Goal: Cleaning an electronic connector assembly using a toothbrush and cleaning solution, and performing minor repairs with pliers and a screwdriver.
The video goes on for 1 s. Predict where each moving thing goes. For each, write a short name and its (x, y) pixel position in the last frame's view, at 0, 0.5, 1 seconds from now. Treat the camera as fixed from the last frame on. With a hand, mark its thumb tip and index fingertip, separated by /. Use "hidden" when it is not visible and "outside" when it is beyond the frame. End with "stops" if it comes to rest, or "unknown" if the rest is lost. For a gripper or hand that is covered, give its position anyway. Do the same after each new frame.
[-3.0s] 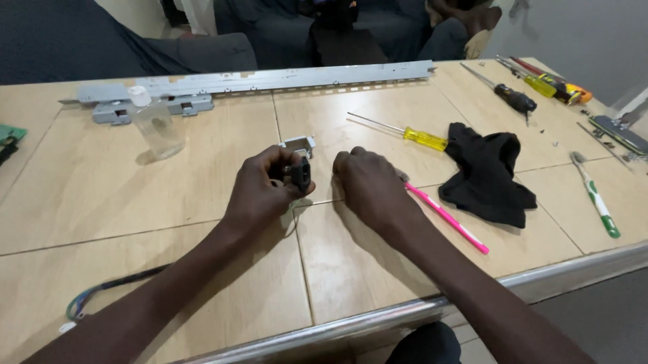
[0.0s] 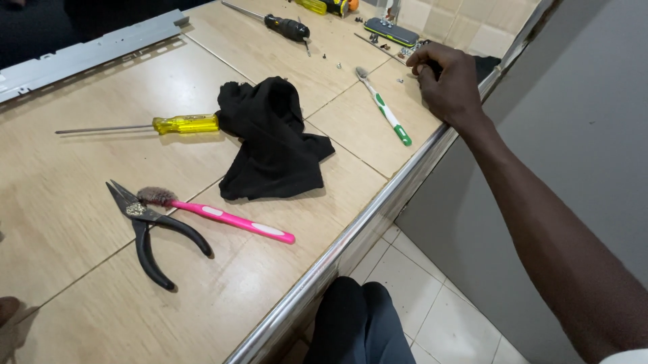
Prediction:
right hand: (426, 66)/(408, 64) (381, 34)/(373, 32) (280, 18)/(287, 26)

